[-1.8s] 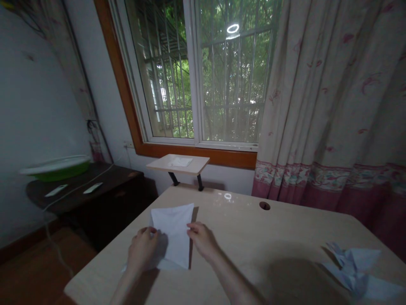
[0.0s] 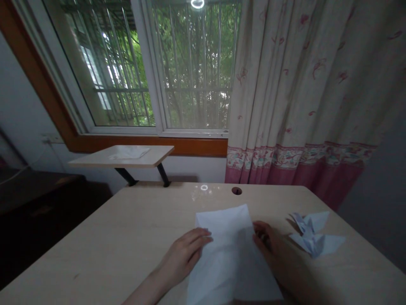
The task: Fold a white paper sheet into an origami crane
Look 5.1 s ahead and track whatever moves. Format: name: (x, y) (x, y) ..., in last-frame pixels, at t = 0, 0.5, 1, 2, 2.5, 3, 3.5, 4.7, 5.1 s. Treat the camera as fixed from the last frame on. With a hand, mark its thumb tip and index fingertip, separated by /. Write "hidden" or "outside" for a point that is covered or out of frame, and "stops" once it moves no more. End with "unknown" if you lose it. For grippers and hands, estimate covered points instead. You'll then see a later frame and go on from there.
white paper sheet: (229, 252) (228, 251) (229, 259) (219, 271) (231, 266) (238, 277) (234, 285) (228, 285) (227, 283)
left hand: (199, 248)/(213, 241) outside/(224, 250) (226, 293)/(222, 247) outside/(221, 241) (233, 304)/(224, 240) (215, 286)/(221, 244) (204, 244)/(212, 234) (214, 253)/(220, 241) (220, 260)/(218, 240)
right hand: (255, 236)/(250, 227) (256, 242)/(249, 222) (258, 242)/(245, 230) (254, 253)/(238, 236) (254, 248)/(237, 233) unknown

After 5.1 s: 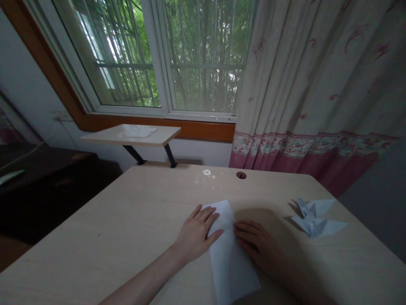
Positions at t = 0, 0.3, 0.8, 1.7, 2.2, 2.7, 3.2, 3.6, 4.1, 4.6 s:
white paper sheet: (228, 251) (225, 254) (223, 255) (222, 255) (222, 256) (220, 256) (218, 260) (217, 261) (218, 261) (222, 257)
left hand: (222, 232)/(221, 216) (221, 240)/(221, 219) (222, 242)/(225, 223) (222, 242)/(225, 222) (223, 241)/(224, 222) (221, 242)/(226, 225) (219, 253)/(230, 234) (219, 256)/(230, 234) (218, 256)/(229, 235) (215, 247)/(230, 234)
right hand: (239, 242)/(231, 234) (243, 237)/(238, 237) (243, 241)/(243, 245) (247, 287)/(252, 291) unknown

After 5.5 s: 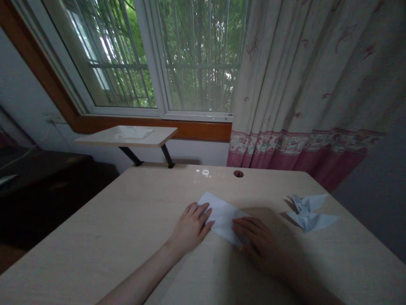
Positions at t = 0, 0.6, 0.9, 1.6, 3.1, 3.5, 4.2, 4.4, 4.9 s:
white paper sheet: (223, 219) (224, 218) (224, 219) (229, 234) (225, 228) (226, 228) (228, 228) (229, 229) (228, 238)
left hand: (213, 222)/(212, 211) (217, 226)/(215, 213) (215, 221)/(214, 215) (204, 217)/(212, 215) (218, 240)/(218, 217) (219, 258)/(220, 217) (223, 276)/(222, 216) (225, 262)/(223, 217) (224, 249)/(221, 218)
right hand: (239, 245)/(232, 230) (238, 245)/(231, 227) (241, 242)/(233, 230) (252, 233)/(241, 227) (253, 216)/(248, 207) (251, 217)/(246, 207) (255, 223)/(254, 200) (256, 223)/(255, 199) (251, 235)/(242, 210)

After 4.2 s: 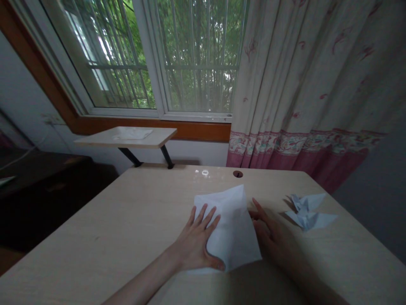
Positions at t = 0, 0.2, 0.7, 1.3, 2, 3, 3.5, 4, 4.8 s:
white paper sheet: (227, 229) (228, 229) (228, 238) (225, 242) (220, 247) (220, 251) (216, 255) stops
left hand: (223, 276)/(221, 216) (225, 262)/(222, 217) (223, 249)/(221, 218) (221, 236)/(217, 216) (194, 207)/(196, 198) (216, 237)/(222, 219) (216, 251)/(226, 230) (217, 250)/(226, 230) (215, 238)/(222, 230)
right hand: (255, 223)/(253, 200) (255, 223)/(254, 199) (250, 235)/(241, 210) (247, 250)/(239, 219) (238, 265)/(229, 230) (237, 245)/(228, 240) (241, 242)/(239, 248) (240, 262)/(242, 267) outside/(248, 304)

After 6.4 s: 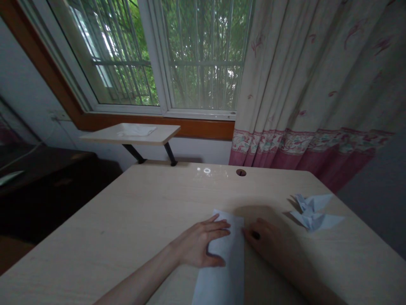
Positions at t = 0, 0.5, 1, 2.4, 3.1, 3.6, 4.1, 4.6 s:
white paper sheet: (225, 257) (226, 254) (228, 246) (228, 238) (237, 233) (234, 224) (231, 222) (229, 222)
left hand: (226, 271)/(233, 234) (226, 273)/(235, 239) (224, 243)/(228, 220) (198, 211)/(203, 203) (212, 219)/(219, 209) (213, 213)/(215, 208) (211, 213)/(212, 210) (210, 216)/(210, 201)
right hand: (250, 230)/(249, 239) (251, 223)/(246, 229) (246, 233)/(238, 233) (251, 243)/(239, 230) (257, 225)/(255, 211) (261, 217)/(269, 200) (250, 226)/(240, 215) (241, 240)/(230, 225)

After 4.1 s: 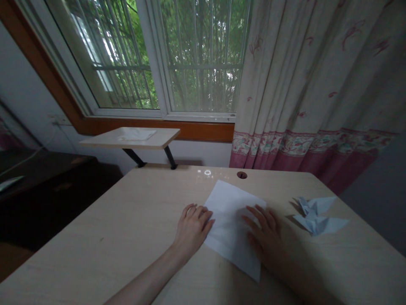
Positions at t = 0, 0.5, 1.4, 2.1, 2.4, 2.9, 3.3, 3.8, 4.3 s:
white paper sheet: (233, 226) (231, 227) (232, 230) (237, 235) (240, 236) (242, 240) (240, 242) stops
left hand: (212, 218)/(214, 215) (211, 221)/(212, 205) (211, 221)/(218, 212) (217, 229)/(225, 214) (219, 237)/(226, 224) (225, 247)/(231, 230) (227, 250)/(234, 241) (224, 243)/(233, 229) (225, 247)/(234, 227)
right hand: (253, 230)/(242, 220) (244, 245)/(232, 230) (243, 245)/(232, 231) (240, 238)/(256, 207) (258, 239)/(262, 208) (264, 232)/(249, 216) (250, 232)/(241, 217) (249, 234)/(240, 219) (249, 235)/(240, 221)

